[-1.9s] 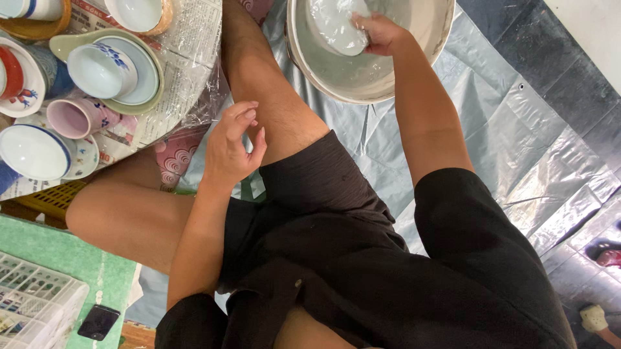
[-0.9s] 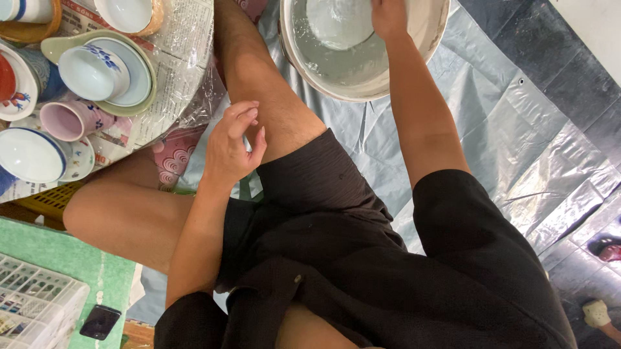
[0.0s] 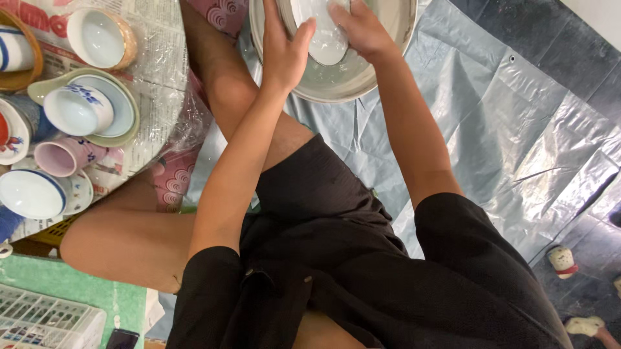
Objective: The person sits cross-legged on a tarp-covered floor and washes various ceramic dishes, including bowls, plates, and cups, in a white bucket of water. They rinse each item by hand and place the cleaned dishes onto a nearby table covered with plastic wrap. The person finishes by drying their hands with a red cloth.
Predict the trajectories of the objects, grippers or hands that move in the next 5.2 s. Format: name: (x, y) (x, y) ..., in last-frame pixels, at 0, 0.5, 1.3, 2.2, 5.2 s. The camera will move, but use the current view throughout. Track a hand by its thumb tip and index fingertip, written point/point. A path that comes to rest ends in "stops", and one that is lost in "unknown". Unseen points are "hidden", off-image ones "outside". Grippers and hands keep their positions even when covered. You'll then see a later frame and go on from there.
white ceramic bowl: (318, 27) (324, 16) (320, 22) (320, 24) outside
left hand: (313, 19)/outside (332, 17)/outside (307, 35)/(308, 2) (260, 108)/(247, 74) (190, 135)/(166, 106)
right hand: (334, 8)/(333, 8) (333, 17)/outside (389, 41)/(376, 18) (359, 29)/(355, 12) unknown

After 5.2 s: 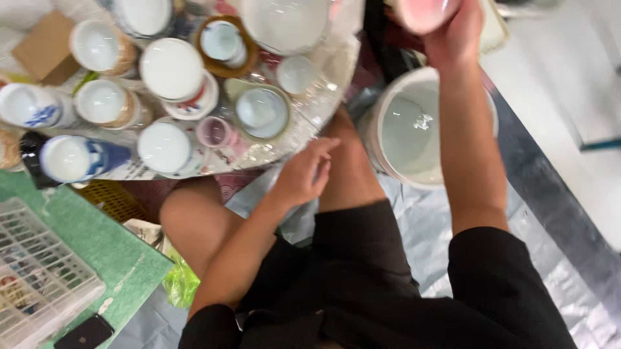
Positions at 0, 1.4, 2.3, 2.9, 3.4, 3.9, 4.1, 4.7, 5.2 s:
pink plate: hidden (403, 120) (422, 117) (429, 108) (409, 121) (422, 119) (421, 121) (453, 112) (411, 120)
left hand: (326, 166)/(334, 140) (400, 124)/(409, 99) (409, 109)/(402, 94) (401, 113)/(401, 88) (405, 116)/(404, 92) (410, 108)/(407, 93) (418, 116)/(410, 100) (401, 113)/(402, 89) (404, 114)/(399, 93)

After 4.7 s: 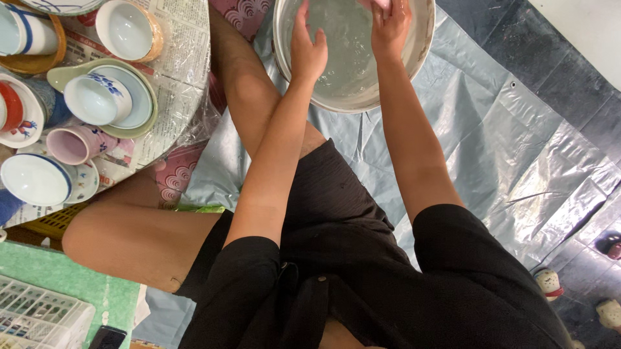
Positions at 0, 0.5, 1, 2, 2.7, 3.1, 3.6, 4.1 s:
pink plate: (376, 4) (340, 35) (340, 29) (386, 18) (371, 32) (384, 22) (359, 28) (361, 23)
left hand: (318, 31)/(305, 1) (322, 31)/(307, 8) (322, 23)/(299, 1) (321, 61)/(320, 20) (306, 75)/(312, 54) (303, 73)/(307, 51) (301, 72)/(303, 47) (299, 71)/(298, 48)
right hand: outside (361, 24)/(355, 27) (355, 21)/(354, 13) (389, 21)/outside (392, 25)/(413, 4) (393, 19)/(409, 2) (385, 6)/outside (382, 14)/outside

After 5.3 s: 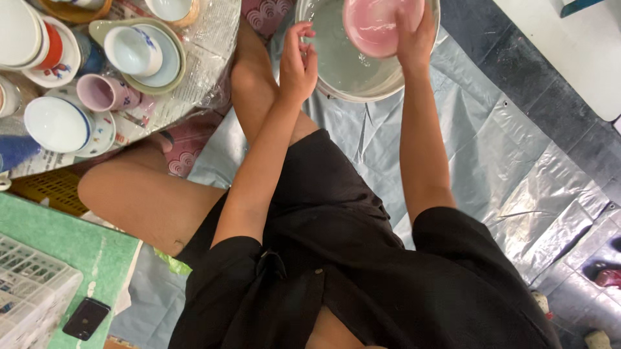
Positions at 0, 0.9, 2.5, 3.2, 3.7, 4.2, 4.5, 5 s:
pink plate: (381, 21) (379, 23) outside outside stops
dark red cloth: hidden hidden outside outside outside outside (224, 140) (226, 202)
left hand: (311, 48)/(309, 24) (309, 47)/(306, 24) (229, 121)/(209, 96) (241, 92)/(222, 66) (232, 89)/(211, 64) (242, 108)/(219, 85) (259, 179)/(208, 149) (259, 201)/(223, 179)
right hand: (399, 12)/outside (390, 26)/(398, 16) outside outside outside outside (271, 111)/(246, 70) (263, 183)/(247, 153)

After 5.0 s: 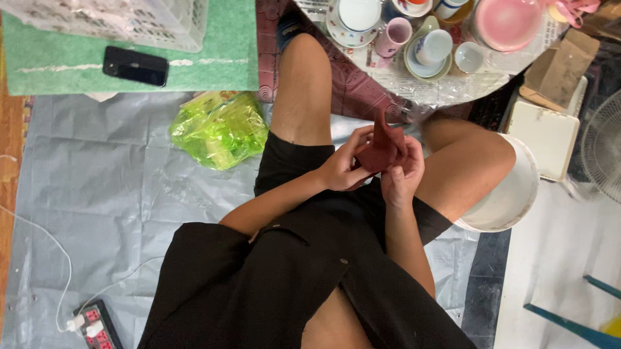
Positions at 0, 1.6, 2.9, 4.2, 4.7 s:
dark red cloth: (382, 147) (373, 153) (340, 91) (337, 94) (361, 96)
black smartphone: (135, 66) (135, 66) (120, 67) hidden (107, 54)
left hand: (375, 169)/(378, 131) (354, 116)/(353, 117) (119, 50)/(89, 55) unknown
right hand: (394, 167)/(403, 141) (435, 132)/(400, 112) (383, 78)/(355, 77) (383, 78)/(359, 67) (402, 97)/(377, 77)

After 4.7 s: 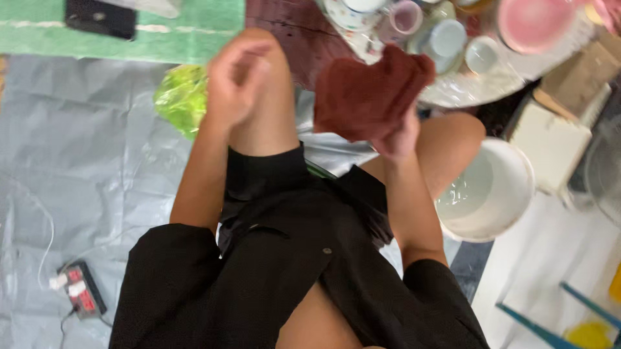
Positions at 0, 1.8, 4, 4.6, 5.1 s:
dark red cloth: (372, 95) (365, 70) (421, 227) (496, 229) (467, 141)
glossy black dish: hidden hidden hidden (563, 171) (402, 128)
right hand: (414, 100)/(391, 75) (334, 80)/(337, 53) (423, 227)/(438, 209) (448, 202)/(471, 175) (379, 157)/(406, 113)

